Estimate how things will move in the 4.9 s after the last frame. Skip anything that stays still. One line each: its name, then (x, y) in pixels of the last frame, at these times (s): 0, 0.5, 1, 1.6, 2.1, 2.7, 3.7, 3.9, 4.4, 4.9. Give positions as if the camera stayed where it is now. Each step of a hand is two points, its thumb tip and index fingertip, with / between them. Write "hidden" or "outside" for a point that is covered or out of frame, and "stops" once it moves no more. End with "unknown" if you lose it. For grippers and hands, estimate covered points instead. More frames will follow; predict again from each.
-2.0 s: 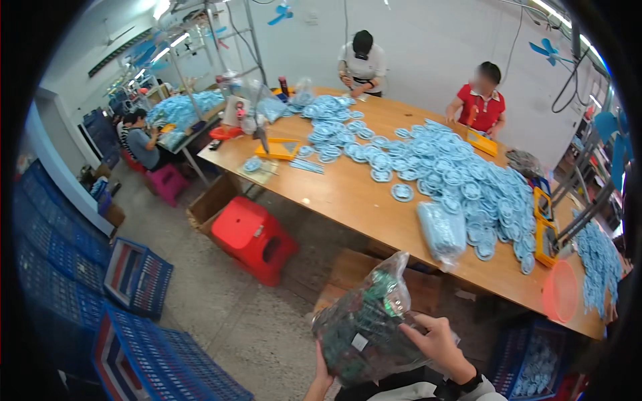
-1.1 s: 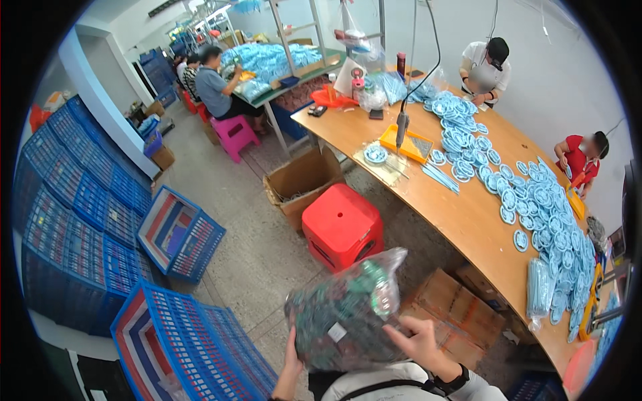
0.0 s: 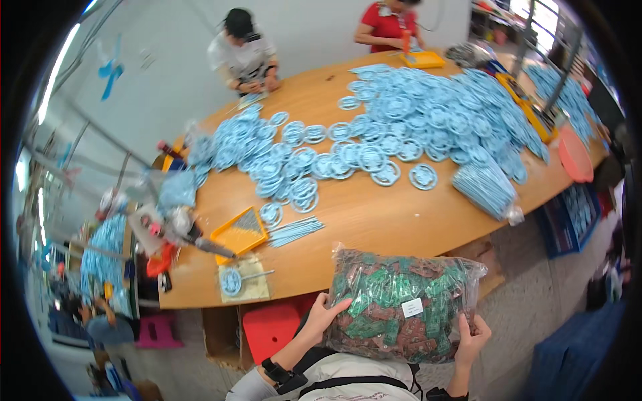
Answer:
clear bag of green and brown circuit boards: (401, 306) (391, 269) (329, 243) (273, 281) (182, 306) (164, 310) (177, 308) (178, 310) (182, 288) (191, 289)
left hand: (348, 301)/(339, 299) (321, 262)/(320, 264) (279, 256)/(281, 256) (250, 297)/(252, 290) (196, 319)/(209, 314) (184, 322)/(194, 315) (177, 323)/(187, 317) (185, 321)/(194, 315) (187, 315)/(196, 309) (168, 290)/(157, 287)
right hand: (461, 316)/(460, 326) (408, 302)/(413, 307) (355, 283)/(361, 286) (312, 309)/(314, 320) (185, 338)/(178, 329) (180, 325)/(164, 321) (207, 319)/(195, 318) (210, 314)/(197, 316) (218, 292)/(206, 285) (231, 285)/(223, 279)

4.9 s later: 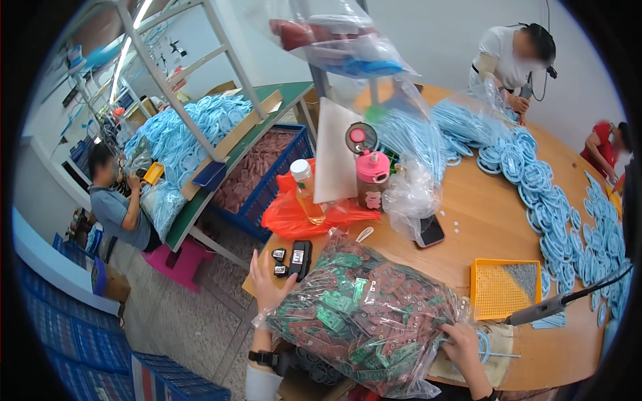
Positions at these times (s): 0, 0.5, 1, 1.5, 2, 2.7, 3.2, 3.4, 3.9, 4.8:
clear bag of green and brown circuit boards: (366, 314) (360, 316) (334, 315) (356, 318) (428, 336) (428, 336) (428, 336) (428, 336) (443, 308) (411, 339)
small black devices with white labels: (298, 260) (297, 261) (303, 255) (295, 250) (393, 264) (422, 275) (439, 281) (445, 283) (392, 175) (400, 178)
left hand: (288, 272)/(269, 252) (281, 275)/(282, 257) (313, 265)/(294, 251) (299, 261)/(284, 253) (381, 285)/(367, 277) (451, 311)/(447, 295) (428, 310)/(432, 286) (438, 300)/(446, 258) (395, 188)/(380, 170) (395, 318)/(400, 285)
right hand: (444, 343)/(443, 330) (453, 341)/(444, 327) (387, 321)/(384, 299) (382, 332)/(379, 315) (362, 291)/(369, 255) (426, 305)/(441, 266) (422, 309)/(439, 263) (437, 295)/(460, 255) (432, 333)/(446, 307) (422, 357)/(432, 352)

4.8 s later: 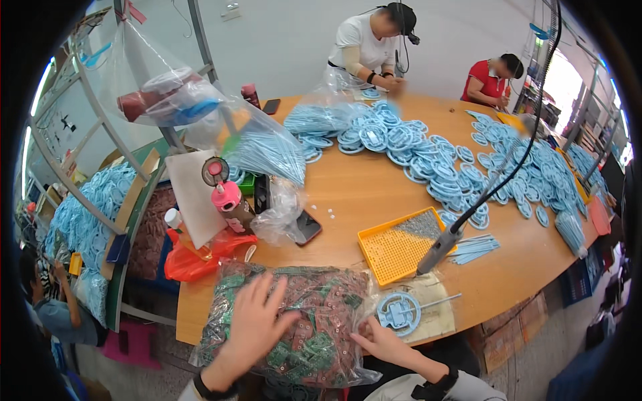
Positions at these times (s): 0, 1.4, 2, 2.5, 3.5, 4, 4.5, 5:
clear bag of green and brown circuit boards: (291, 323) (274, 301) (271, 304) (270, 304) (275, 300) (276, 301) stops
left hand: (294, 313)/(282, 283) (331, 363)/(324, 347) (330, 351)/(325, 340) (324, 351)/(326, 346) (324, 355)/(329, 349) (324, 357)/(329, 352) stops
right hand: (354, 338)/(363, 329) (326, 353)/(336, 355) (335, 350)/(347, 354) (339, 341)/(350, 349) (337, 351)/(351, 353) (346, 353)/(353, 360) (335, 349)/(348, 351) (346, 342)/(355, 350)

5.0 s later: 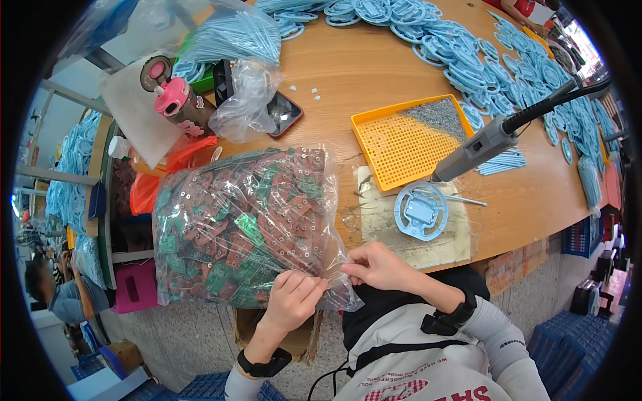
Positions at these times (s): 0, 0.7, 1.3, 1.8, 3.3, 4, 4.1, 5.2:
left hand: (319, 288)/(325, 283) (321, 286)/(322, 277) (317, 293)/(328, 285) (320, 292)/(324, 283) (325, 248)/(324, 229) (327, 248)/(329, 228) (326, 248)/(328, 228) (323, 238)/(322, 213)
right hand: (340, 268)/(351, 277) (332, 289)/(343, 274) (339, 296)/(354, 284) (348, 277)/(364, 276) (339, 233)/(349, 227) (344, 237)/(353, 235) (345, 237)/(354, 236) (340, 222)/(351, 232)

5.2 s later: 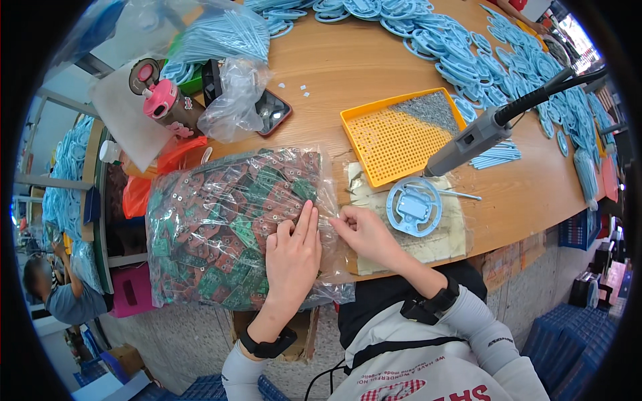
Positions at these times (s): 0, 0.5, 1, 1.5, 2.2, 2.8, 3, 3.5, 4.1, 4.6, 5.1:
left hand: (314, 236)/(312, 211) (330, 247)/(317, 231) (315, 243)/(308, 244) (276, 240)/(276, 247) (315, 226)/(313, 220) (306, 209)/(306, 187) (312, 189)/(309, 169) (320, 209)/(320, 201) (320, 202)/(311, 188) (303, 184)/(299, 184) (300, 176)/(296, 178)
right hand: (332, 220)/(343, 230) (326, 236)/(339, 245) (328, 241)/(342, 244) (331, 231)/(345, 238) (329, 226)/(333, 227) (324, 204)/(333, 195) (318, 190)/(324, 187) (314, 181)/(321, 174) (320, 176)/(324, 187) (314, 188)/(321, 186) (322, 185)/(323, 186)

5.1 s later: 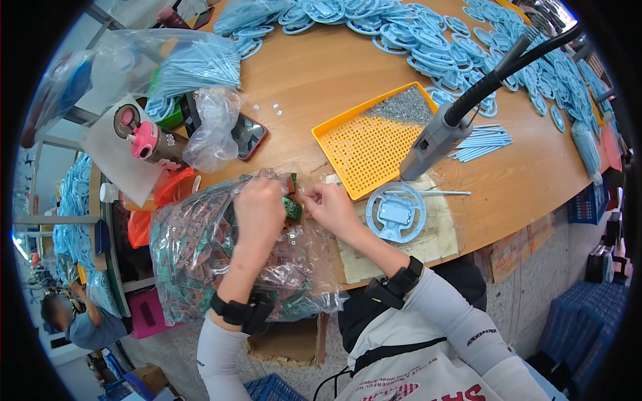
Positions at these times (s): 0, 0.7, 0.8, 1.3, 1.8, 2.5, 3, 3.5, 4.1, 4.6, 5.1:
clear bag of green and brown circuit boards: (236, 249) (229, 253) (227, 254) (205, 267) (214, 250) (201, 236) (203, 232) (194, 242) (208, 236) (222, 211) (222, 211)
left hand: (281, 194)/(278, 197) (216, 270)/(185, 248) (216, 294)/(175, 287) (207, 306)/(188, 317) (196, 298)/(181, 307) (206, 290)/(187, 305) (239, 298)/(225, 294) (250, 299)/(240, 295) (243, 302)/(248, 284) (264, 310)/(262, 303) (320, 301)/(325, 302)
right hand: (305, 199)/(308, 200) (300, 243)/(301, 222) (298, 262)/(291, 248) (322, 273)/(298, 248) (268, 218)/(265, 191) (239, 268)/(207, 252) (276, 254)/(246, 222) (297, 235)/(279, 217) (285, 242)/(264, 217) (369, 244)/(345, 224) (457, 281)/(451, 290)

